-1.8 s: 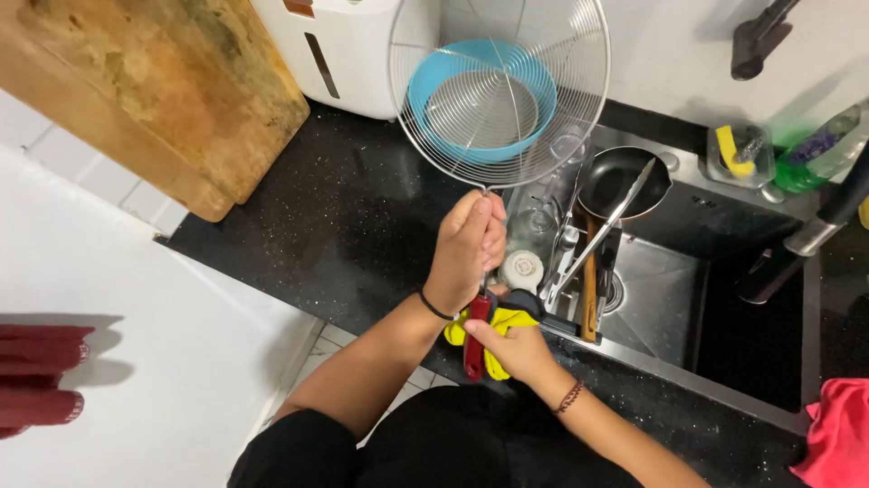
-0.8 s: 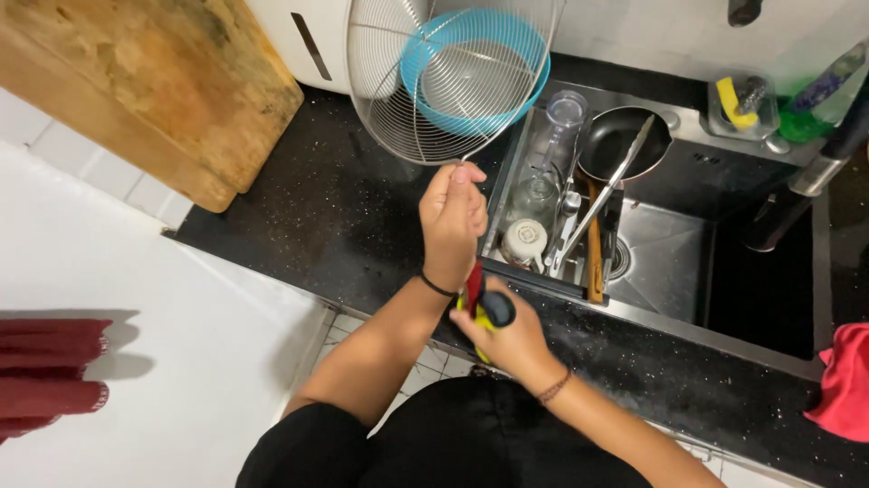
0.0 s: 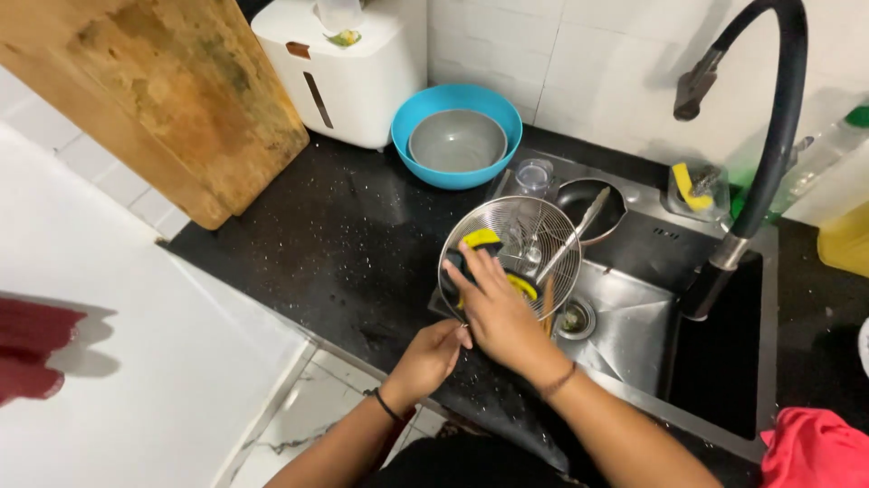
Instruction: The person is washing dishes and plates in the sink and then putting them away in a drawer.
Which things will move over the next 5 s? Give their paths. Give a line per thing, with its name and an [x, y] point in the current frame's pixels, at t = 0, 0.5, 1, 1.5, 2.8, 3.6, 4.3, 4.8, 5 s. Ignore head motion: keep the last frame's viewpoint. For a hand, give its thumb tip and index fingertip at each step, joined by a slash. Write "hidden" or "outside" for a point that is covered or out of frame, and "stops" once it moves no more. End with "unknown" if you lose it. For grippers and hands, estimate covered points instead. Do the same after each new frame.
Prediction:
wire skimmer with red handle: [500, 268] [492, 281] [467, 275] [436, 320] [385, 160] [421, 138] [431, 151] [426, 144] [437, 128]
yellow and dark gray cloth: [486, 264] [483, 304] [525, 354] [425, 337] [425, 378] [557, 415] [559, 419] [588, 422] [669, 431]
left hand: [462, 325]/[468, 343] [470, 339]/[477, 352] [422, 324]/[434, 334] [402, 376]/[403, 375] [374, 221]/[392, 229] [400, 133]/[395, 135] [400, 146]/[402, 144] [417, 150]/[412, 134] [407, 185]/[405, 166]
right hand: [470, 304]/[449, 262] [479, 337]/[478, 311] [538, 349]/[518, 323] [447, 343]/[434, 320] [413, 387]/[414, 370] [548, 420]/[557, 408] [548, 424]/[560, 415] [575, 428]/[590, 417] [644, 437]/[663, 426]

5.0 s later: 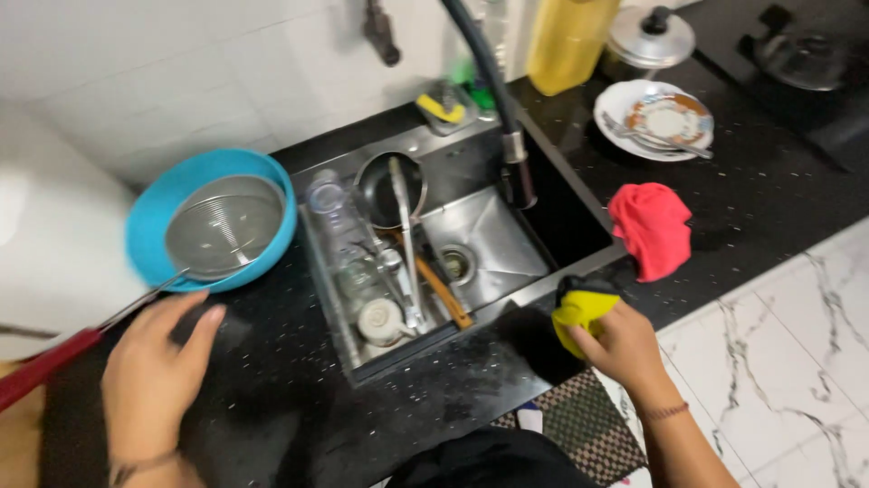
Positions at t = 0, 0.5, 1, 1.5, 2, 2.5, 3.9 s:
yellow and dark gray cloth: [582, 312] [594, 285] stops
metal fork: [657, 140] [657, 140] [658, 140] [640, 157] [646, 152] [542, 291] [528, 312]
left hand: [218, 313]/[198, 295] [337, 395]/[331, 371] [493, 353]/[481, 336] [512, 342]/[498, 328] [538, 323]/[524, 311] [553, 293]/[569, 297] [536, 333]/[541, 340]
right hand: [571, 326]/[574, 307] [632, 271]/[622, 246] [700, 165]/[709, 151] [686, 182]/[680, 168] [685, 183]/[674, 171] [605, 313]/[585, 308] [589, 303]/[561, 293]

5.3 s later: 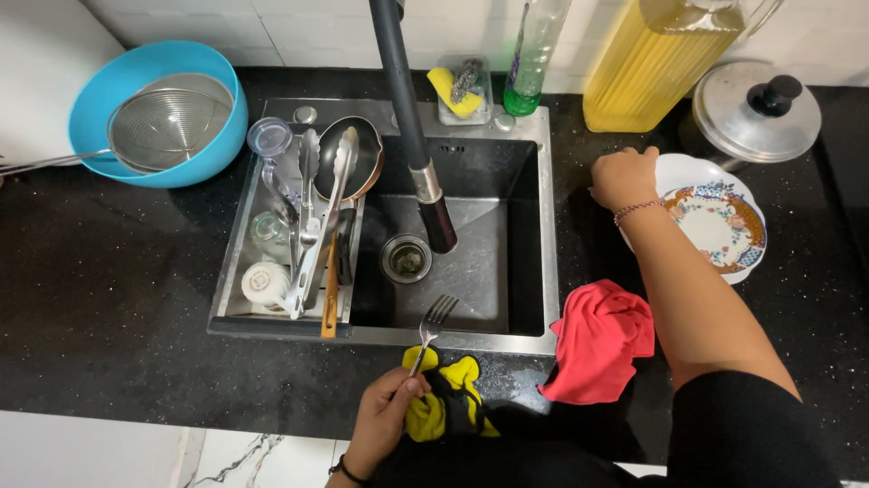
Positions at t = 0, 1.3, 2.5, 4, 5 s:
yellow and dark gray cloth: [445, 397] [445, 397] [445, 397] [342, 449] outside
metal fork: [424, 344] [422, 344] [414, 349] hidden [311, 454]
red cloth: [599, 340] [569, 239] [505, 213] [625, 363] [625, 363]
left hand: [416, 382]/[425, 390] [414, 382]/[423, 391] [408, 385]/[418, 395] [361, 423]/[367, 431] [297, 477]/[308, 469]
right hand: [594, 193]/[609, 183] [576, 242]/[575, 210] [511, 205]/[504, 184] [396, 406]/[365, 380] [346, 466]/[327, 437]

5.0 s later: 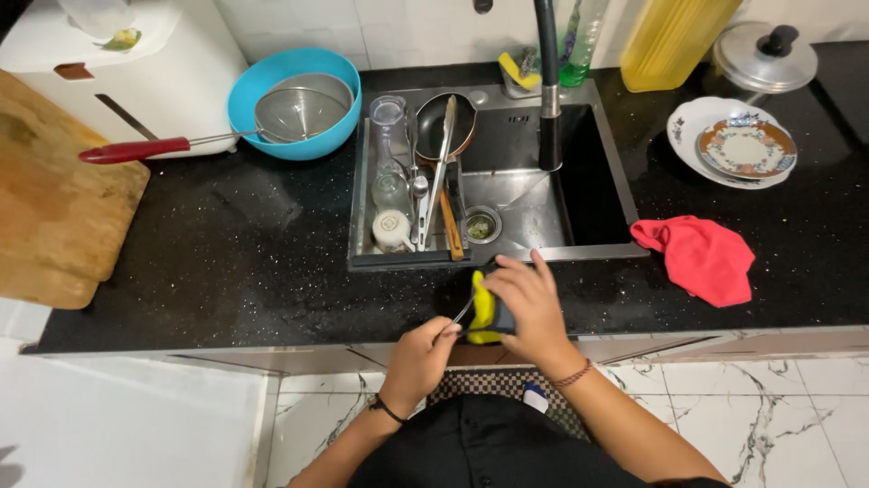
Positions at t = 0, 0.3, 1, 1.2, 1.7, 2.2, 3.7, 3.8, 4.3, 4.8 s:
yellow and dark gray cloth: [486, 309] [490, 308] [504, 270] [522, 282] [508, 300] [523, 308] [547, 236] [558, 236] [541, 257] [510, 301]
metal fork: [462, 313] [466, 308] [459, 292] [436, 254] [496, 267] [498, 258] hidden [538, 261] [510, 253] [479, 244]
left hand: [454, 329]/[457, 331] [455, 329]/[453, 325] [445, 314]/[442, 314] [425, 293]/[434, 304] [461, 286]/[460, 263] [484, 230]/[483, 240] [549, 266]/[554, 253] [541, 272]/[548, 275] [543, 275]/[532, 270] [490, 259]/[495, 252]
right hand: [495, 318]/[488, 282] [481, 320]/[486, 285] [519, 251]/[517, 232] [541, 259]/[520, 256] [493, 293]/[488, 280] [511, 302]/[497, 287] [551, 244]/[541, 211] [551, 228]/[544, 194] [560, 267]/[539, 234] [499, 272]/[484, 265]

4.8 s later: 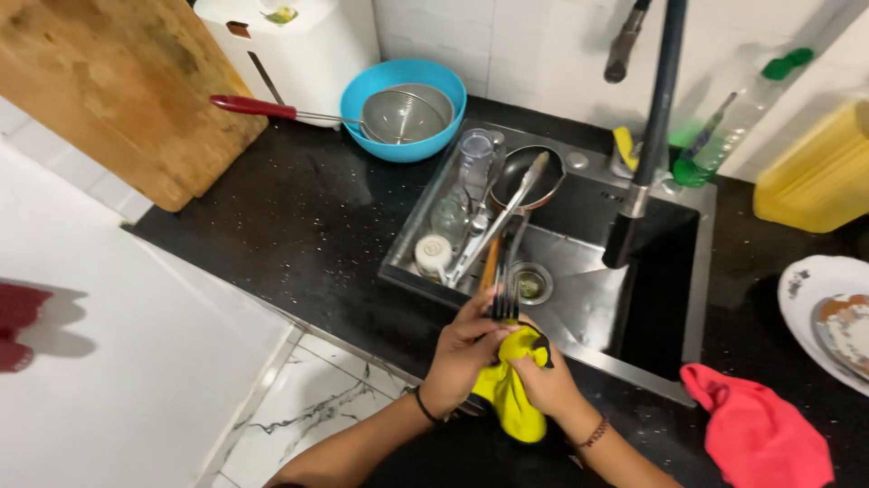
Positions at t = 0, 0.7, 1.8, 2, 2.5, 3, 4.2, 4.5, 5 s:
yellow and dark gray cloth: [517, 380] [489, 379] [598, 433] [647, 428] [681, 405] [681, 405] [681, 405] [681, 405] [697, 433]
metal fork: [505, 312] [424, 224] [482, 206] [479, 210] hidden hidden hidden hidden hidden
small orange-rimmed floral plate: [847, 333] [847, 333] [847, 333] [847, 333] [847, 333] outside outside [706, 309] [530, 278]
left hand: [505, 334]/[513, 329] [420, 225]/[424, 228] [483, 231]/[481, 227] [484, 230]/[479, 225] [560, 284]/[550, 280] [568, 312]/[557, 307] [608, 323]/[601, 315] [654, 336]/[656, 301] [500, 274]/[513, 265]
right hand: [517, 346]/[505, 332] [479, 377]/[482, 355] [592, 422]/[605, 405] [642, 420]/[655, 392] [772, 410]/[767, 388] outside outside [766, 330]/[750, 347] [606, 376]/[622, 359]

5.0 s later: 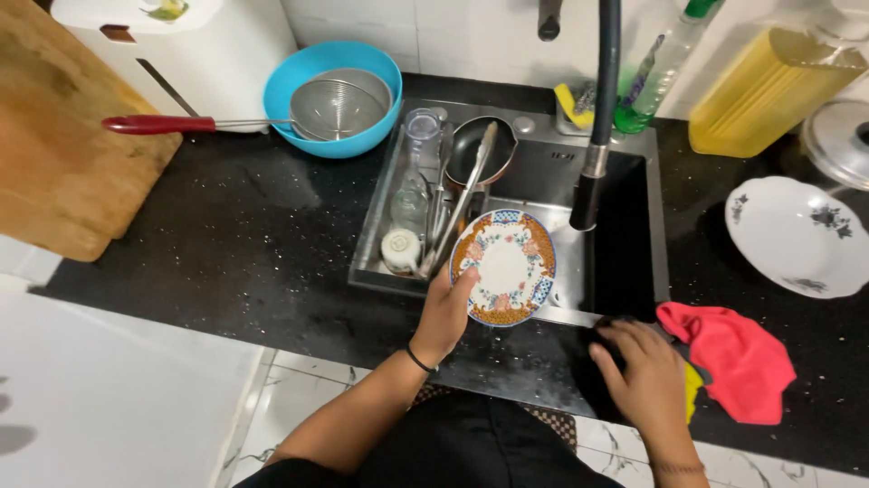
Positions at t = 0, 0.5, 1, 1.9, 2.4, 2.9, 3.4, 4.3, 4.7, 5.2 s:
yellow and dark gray cloth: [683, 384] [550, 306] [491, 276] [488, 281] [517, 266] [509, 255] [511, 263] [506, 274] [513, 314] [551, 284]
small orange-rimmed floral plate: [502, 267] [493, 258] [488, 262] [502, 254] [506, 257] [496, 269] [490, 255] [492, 247] [505, 250] [487, 244]
left hand: [472, 270]/[483, 257] [465, 252]/[475, 246] [453, 246]/[465, 257] [469, 250]/[481, 244] [484, 257]/[493, 237] [485, 256]/[494, 244] [458, 241]/[476, 241] [450, 228]/[474, 227] [476, 262]/[491, 249] [469, 265]/[478, 258]
right hand: [592, 348]/[603, 328] [576, 296]/[580, 281] [493, 293]/[491, 253] [493, 294]/[494, 259] [502, 281]/[525, 248] [496, 271]/[510, 235] [506, 267]/[518, 228] [496, 288]/[499, 261] [540, 274]/[522, 264] [542, 290]/[549, 263]

